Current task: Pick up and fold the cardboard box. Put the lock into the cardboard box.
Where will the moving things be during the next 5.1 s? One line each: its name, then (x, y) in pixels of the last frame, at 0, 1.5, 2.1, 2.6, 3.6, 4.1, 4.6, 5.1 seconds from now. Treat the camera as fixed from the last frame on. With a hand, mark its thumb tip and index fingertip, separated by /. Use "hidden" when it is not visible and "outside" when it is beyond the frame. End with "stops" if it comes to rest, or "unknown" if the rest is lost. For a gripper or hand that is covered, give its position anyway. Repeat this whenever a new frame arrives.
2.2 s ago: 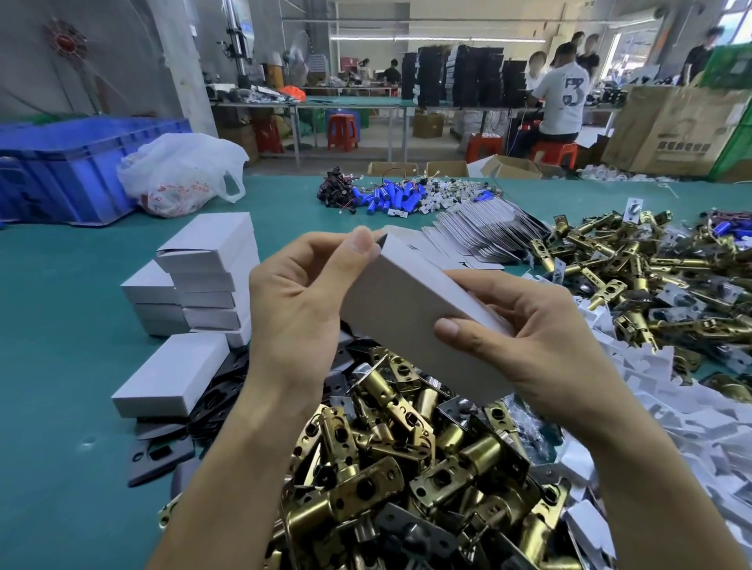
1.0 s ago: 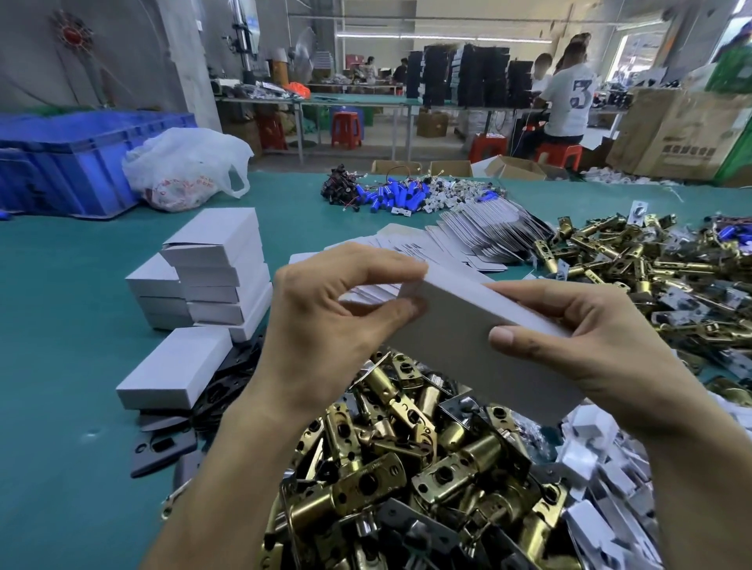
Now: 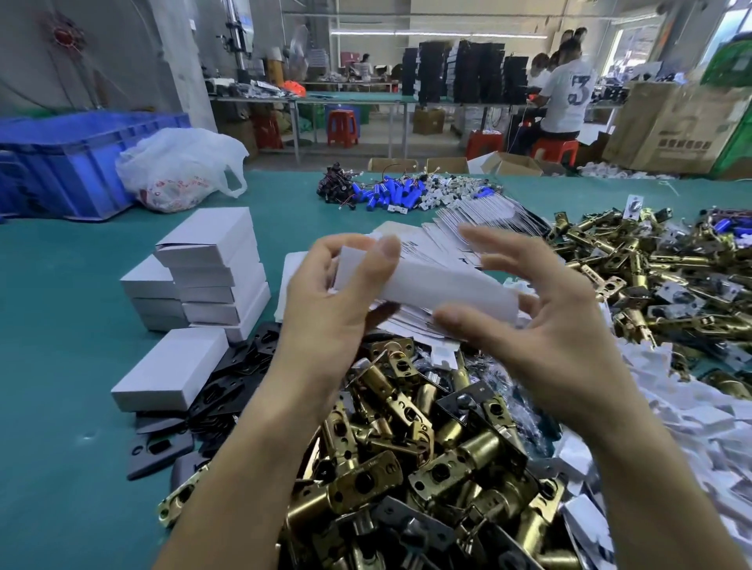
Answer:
white cardboard box: (425, 286) (453, 301) (349, 265) (373, 291) (456, 370) (450, 353) (443, 335) (405, 313)
brass door latch: (455, 465) (455, 465) (455, 465) (471, 410) (517, 268) (497, 266) hidden hidden
left hand: (399, 237)/(384, 250) (471, 331)/(435, 258) (379, 276)/(346, 256) (395, 307)/(365, 279) (449, 415)/(463, 360) (457, 394)/(464, 337) (458, 369)/(466, 328) (441, 360)/(441, 297)
right hand: (440, 306)/(456, 228) (461, 279)/(449, 232) (454, 481)/(413, 418) (473, 433)/(464, 407) (508, 284)/(504, 246) (477, 282)/(518, 221) (464, 292)/(447, 282) (433, 291)/(451, 221)

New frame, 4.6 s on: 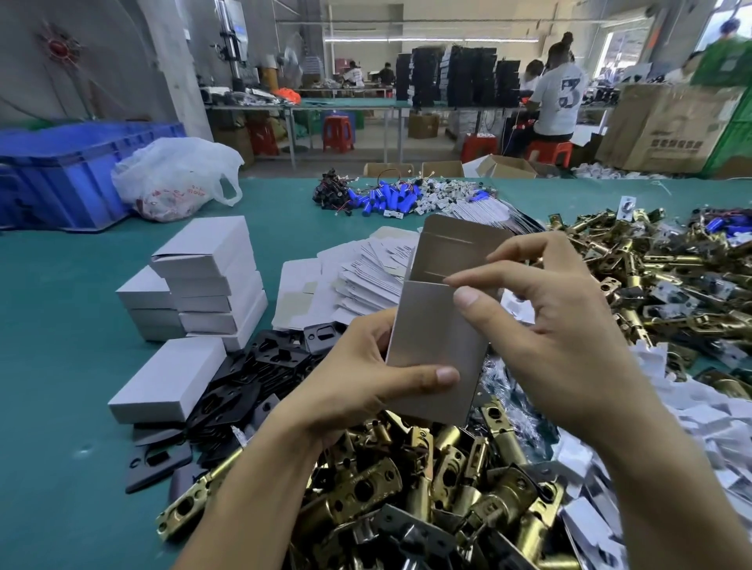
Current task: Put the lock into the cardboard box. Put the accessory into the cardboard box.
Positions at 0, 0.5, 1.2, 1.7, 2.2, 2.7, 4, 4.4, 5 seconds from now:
white cardboard box: (438, 341) (400, 320) (396, 307) (405, 320) (408, 322) (411, 324) (393, 313) (376, 304) (394, 311)
white plastic insert: hidden hidden hidden hidden (475, 235) (435, 267) hidden hidden hidden
left hand: (454, 375)/(461, 334) (437, 366)/(436, 303) (435, 352)/(417, 298) (430, 371)/(419, 316) (435, 371)/(420, 313) (434, 366)/(427, 312) (426, 342)/(407, 299) (422, 339)/(400, 286) (418, 336)/(410, 296)
right hand: (458, 298)/(441, 288) (426, 298)/(443, 228) (589, 359)/(573, 333) (593, 330)/(584, 328) (489, 209)/(497, 194) (446, 238)/(435, 226) (422, 230)/(407, 220) (390, 233)/(367, 223) (416, 231)/(407, 223)

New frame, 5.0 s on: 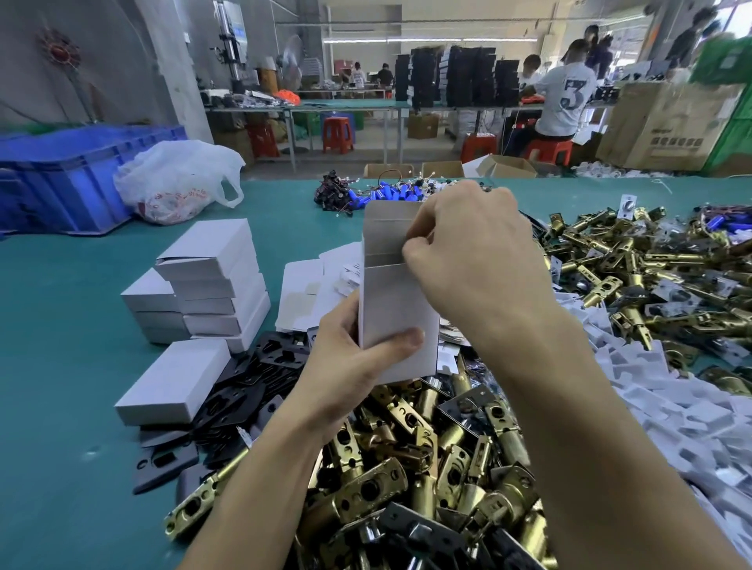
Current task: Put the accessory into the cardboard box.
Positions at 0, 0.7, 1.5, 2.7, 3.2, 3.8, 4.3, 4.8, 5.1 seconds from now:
white cardboard box: (397, 311) (405, 306) (439, 309) (454, 314) (452, 325) (441, 328) (435, 339) stops
black strike plate: hidden hidden hidden (299, 366) (326, 281) (405, 308) (414, 264) (428, 290) (428, 296)
left hand: (422, 336)/(413, 297) (411, 338)/(412, 293) (446, 397)/(421, 300) (314, 370)/(305, 349) (304, 258)/(317, 254) (388, 301)/(406, 294) (397, 259)/(399, 246) (414, 279)/(421, 263) (415, 283)/(429, 279)
right hand: (418, 232)/(410, 225) (391, 312)/(414, 284) (416, 372)/(420, 308) (430, 357)/(446, 306) (441, 374)/(447, 318) (427, 375)/(431, 322) (437, 392)/(430, 334) (431, 385)/(429, 320) (433, 388)/(428, 327)

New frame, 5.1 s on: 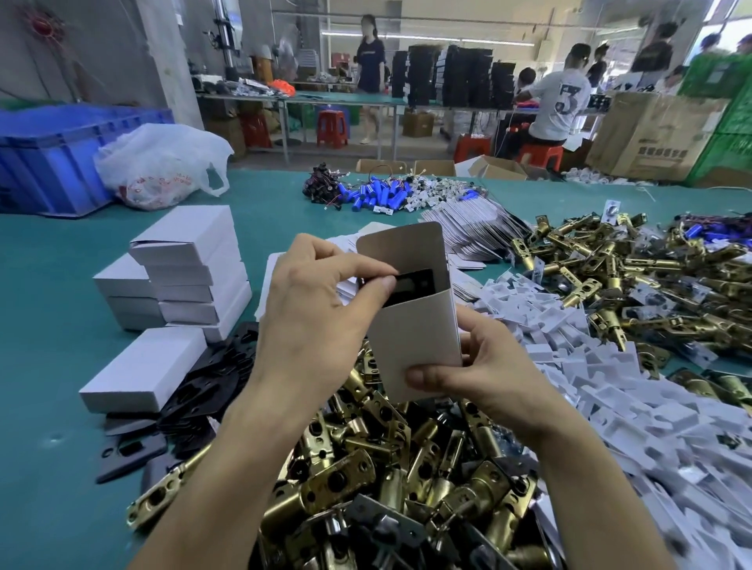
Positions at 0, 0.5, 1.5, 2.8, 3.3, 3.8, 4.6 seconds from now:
white cardboard box: (415, 331) (432, 299) (395, 303) (423, 334) (426, 344) (422, 328) (427, 319)
small clear bag of screws: hidden hidden hidden (523, 259) (439, 282) hidden hidden
left hand: (393, 275)/(406, 270) (440, 327)/(409, 264) (421, 344)/(409, 315) (439, 376)/(433, 347) (441, 386)/(442, 348) (436, 375)/(436, 349) (444, 349)/(386, 225)
right hand: (408, 381)/(406, 320) (418, 350)/(418, 301) (486, 360)/(477, 366) (563, 256)/(533, 234) (449, 293)/(441, 253) (406, 326)/(399, 312) (454, 285)/(448, 257)

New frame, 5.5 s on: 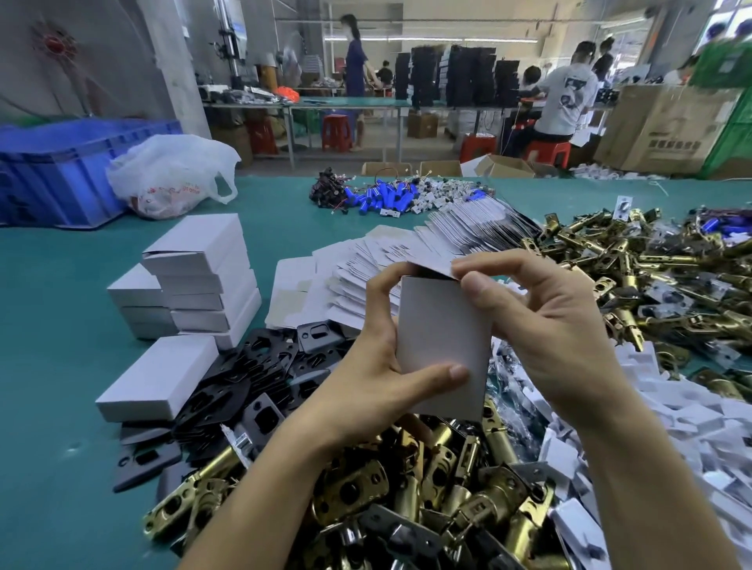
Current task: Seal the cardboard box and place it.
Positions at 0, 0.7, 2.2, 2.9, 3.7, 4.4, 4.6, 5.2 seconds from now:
white cardboard box: (444, 341) (458, 356) (450, 345) (442, 308) (153, 333) (185, 345) (186, 345) (158, 350)
left hand: (466, 367)/(422, 270) (468, 389)/(438, 251) (460, 357)/(436, 270) (443, 326)/(417, 264) (136, 334)/(108, 350) (173, 358)/(191, 351) (238, 370)/(198, 351) (194, 368)/(153, 354)
right hand: (471, 281)/(454, 275) (484, 297)/(485, 288) (453, 318)/(445, 274) (486, 274)/(478, 247) (444, 299)/(444, 281) (422, 306)/(420, 297) (389, 301)/(384, 285) (374, 293)/(390, 290)

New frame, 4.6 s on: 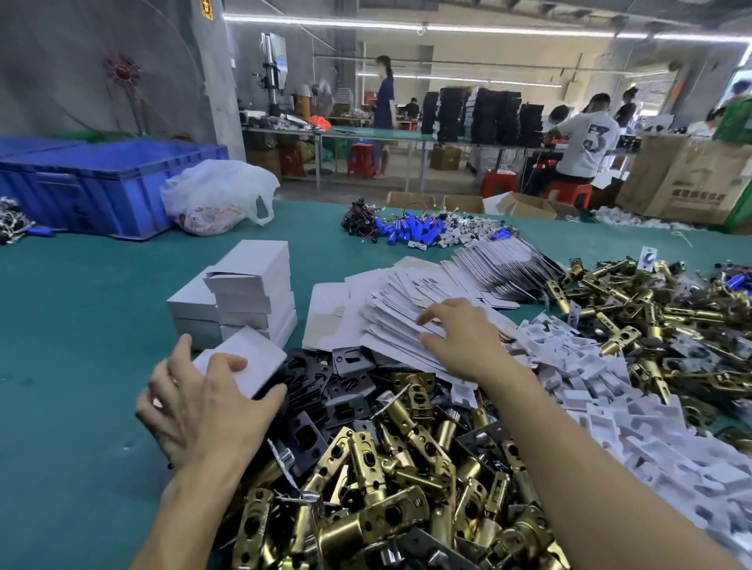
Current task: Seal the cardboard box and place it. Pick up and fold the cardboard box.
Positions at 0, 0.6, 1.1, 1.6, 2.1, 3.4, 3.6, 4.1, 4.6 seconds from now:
white cardboard box: (243, 361) (217, 363) (212, 372) stops
white cardboard box: hidden (419, 300) (413, 302) (391, 329) (382, 350) (407, 348) (395, 343) (448, 336) (469, 373)
left hand: (280, 387)/(245, 366) (241, 381)/(206, 365) (294, 379)/(285, 354) (405, 288)/(352, 292) (378, 293)/(424, 311) (431, 325)/(385, 278) (432, 326)/(348, 252) (474, 379)/(445, 291) (500, 378)/(475, 311)
right hand: (423, 334)/(418, 318) (407, 324)/(421, 322) (425, 318)/(414, 308) (450, 335)/(439, 315) (391, 414)/(399, 344) (438, 401)/(418, 334) (441, 414)/(416, 333) (463, 351)/(481, 279) (517, 332)/(482, 313)

